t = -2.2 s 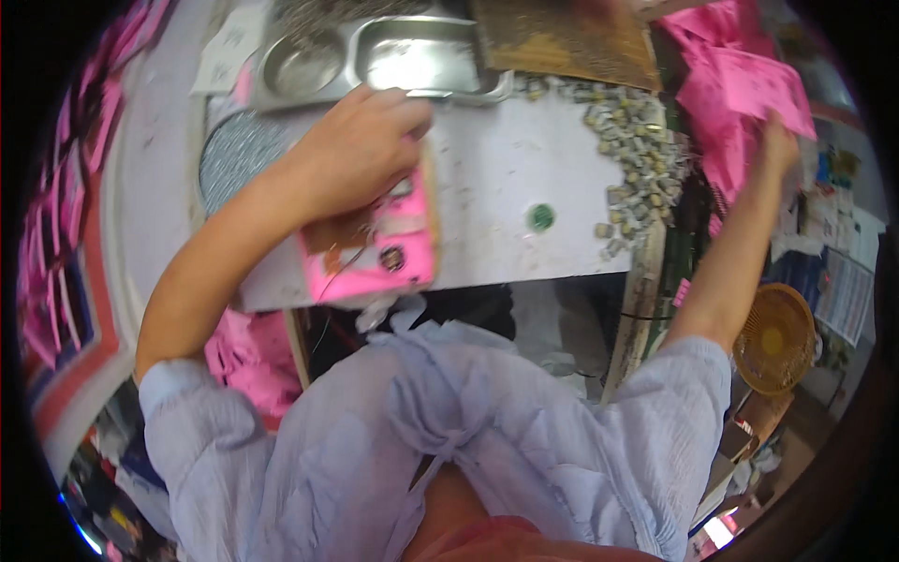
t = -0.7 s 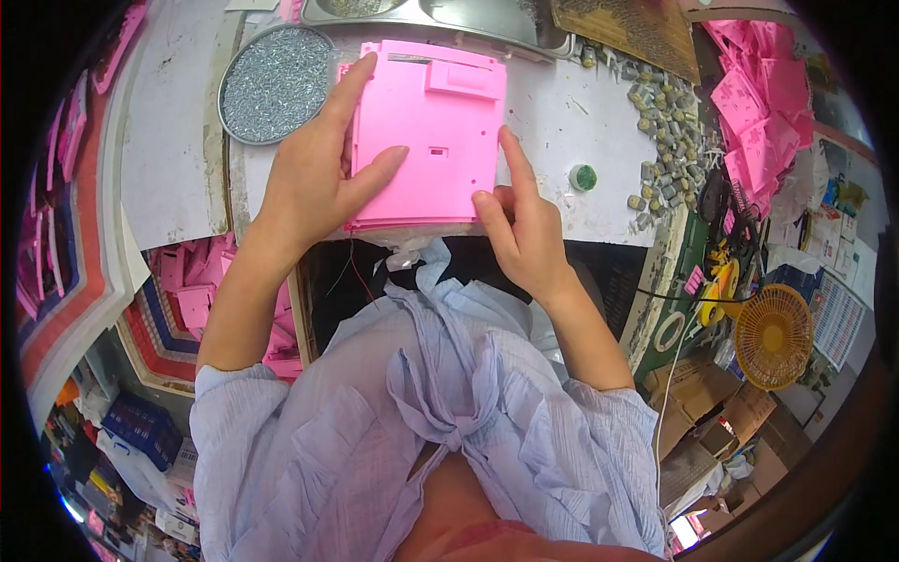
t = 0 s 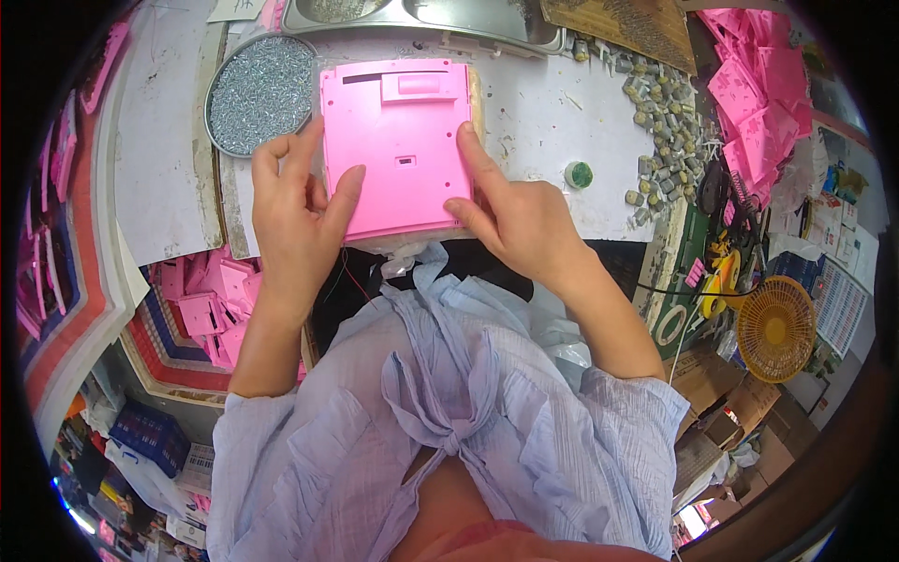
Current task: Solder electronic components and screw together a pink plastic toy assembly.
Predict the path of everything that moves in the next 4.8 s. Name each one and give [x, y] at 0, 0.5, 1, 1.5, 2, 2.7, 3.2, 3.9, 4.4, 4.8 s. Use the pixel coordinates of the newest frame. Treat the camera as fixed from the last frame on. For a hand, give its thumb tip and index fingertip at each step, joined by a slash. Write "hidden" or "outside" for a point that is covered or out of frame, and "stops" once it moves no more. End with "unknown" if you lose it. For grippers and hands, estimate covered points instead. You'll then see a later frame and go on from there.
left hand: [351, 171]/[323, 115] [355, 159]/[339, 97] [398, 199]/[423, 154] [407, 199]/[429, 156] [401, 198]/[426, 161] [367, 167]/[369, 143] [260, 119]/[256, 114] [306, 107]/[298, 108] [325, 107]/[319, 101] [283, 85]/[260, 92]
right hand: [450, 210]/[466, 129] [463, 192]/[467, 133] [468, 185]/[476, 166] [469, 191]/[486, 171] [468, 181]/[485, 170] [368, 49]/[371, 36] [268, 53]/[278, 50] [473, 66]/[479, 54] [456, 57]/[468, 49] [448, 151]/[460, 139]

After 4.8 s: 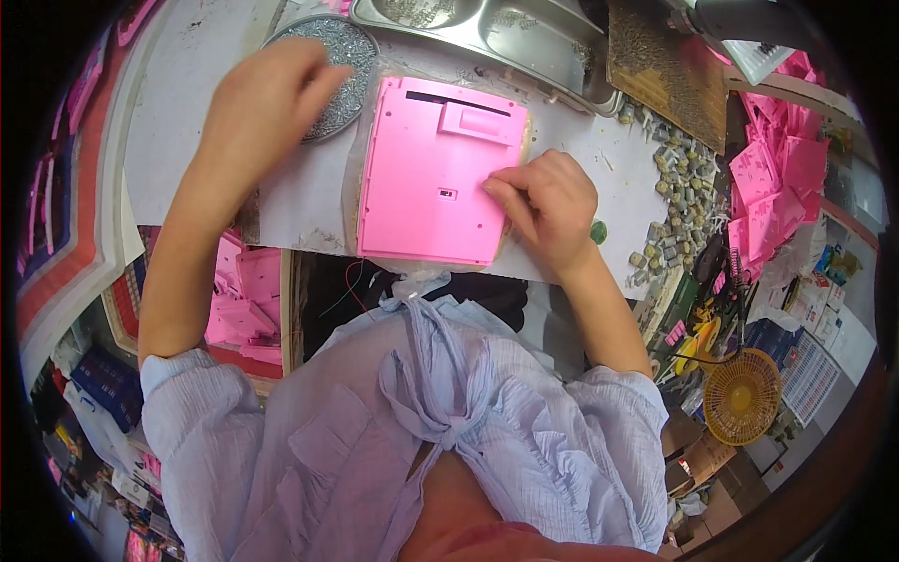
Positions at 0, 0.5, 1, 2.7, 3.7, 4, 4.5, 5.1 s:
gray electric screwdriver: [744, 20] [744, 20] [744, 20] [699, 76] [698, 297] [691, 339] [652, 359] [642, 376]
left hand: [340, 75]/[313, 75] [313, 79]/[294, 79] [308, 83]/[292, 79] [448, 229]/[459, 222] [328, 83]/[317, 76] [299, 61]/[287, 66] [412, 224]/[398, 208] [427, 222]/[441, 207]
right hand: [486, 187]/[502, 179] [489, 185]/[504, 174] [535, 179]/[548, 171] unknown

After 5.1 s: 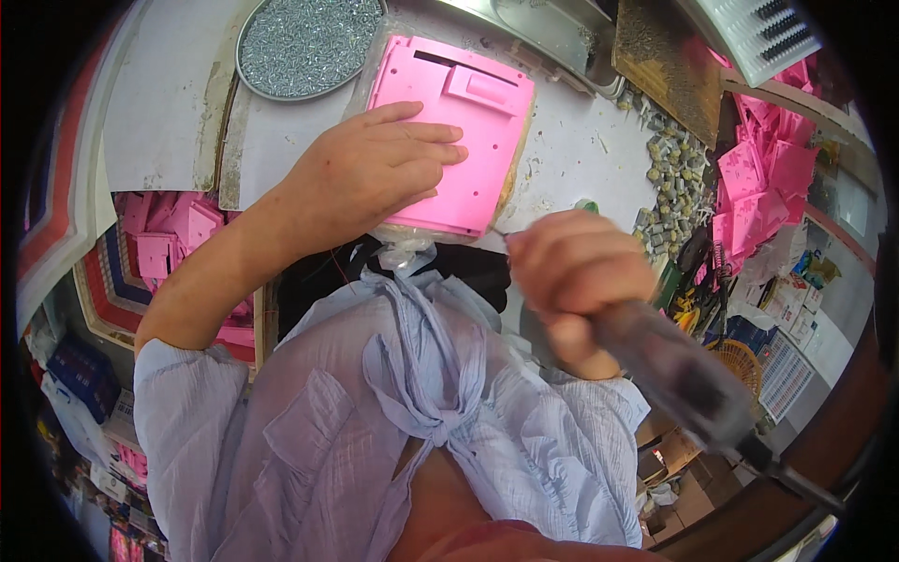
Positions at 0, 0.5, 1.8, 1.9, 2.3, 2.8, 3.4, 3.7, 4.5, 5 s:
gray electric screwdriver: [649, 351] [691, 277] [707, 122] [702, 112] outside outside [591, 6] [559, 105] [523, 198] [543, 300]
left hand: [420, 190]/[436, 174] [420, 194]/[439, 179] [406, 169]/[412, 148] [405, 170]/[410, 149] [384, 154]/[380, 140] [398, 157]/[391, 158] [382, 142]/[381, 122] [385, 162]/[372, 142] [326, 84]/[313, 73] [366, 208]/[375, 170]
right hand: [527, 326]/[563, 304] [545, 231]/[579, 217] [704, 257]/[638, 108] [692, 246]/[621, 99] outside outside [594, 116]/outside [435, 200]/[437, 79] [325, 223]/[355, 158] [397, 328]/[418, 213]

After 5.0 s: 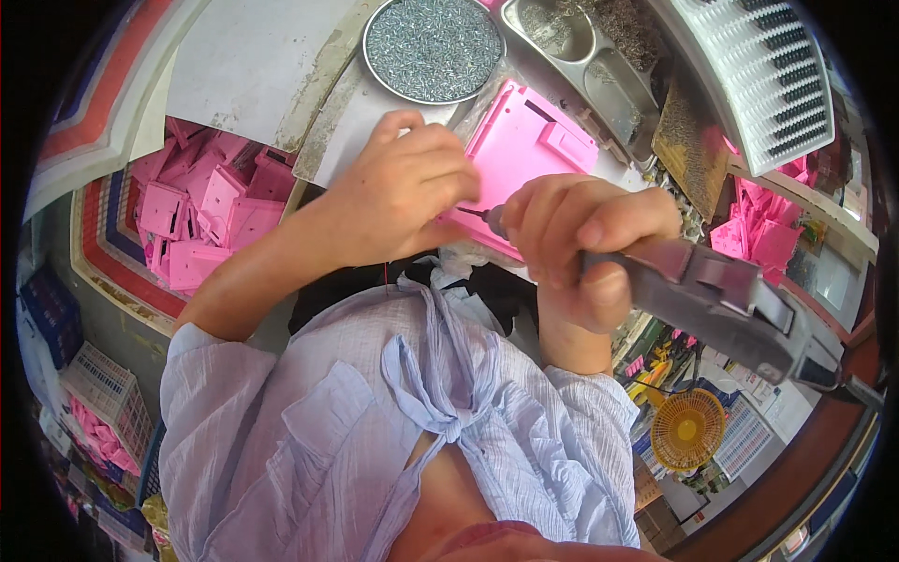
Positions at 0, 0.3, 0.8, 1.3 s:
gray electric screwdriver: [674, 291] [580, 334] [723, 331] [724, 278]
left hand: [451, 216]/[476, 187] [431, 216]/[482, 187] [498, 213]/[543, 208] [510, 212]/[539, 204]
right hand: [597, 298]/[595, 236] [444, 284]/[477, 258] [711, 324]/[711, 285] [689, 229]/[693, 206]

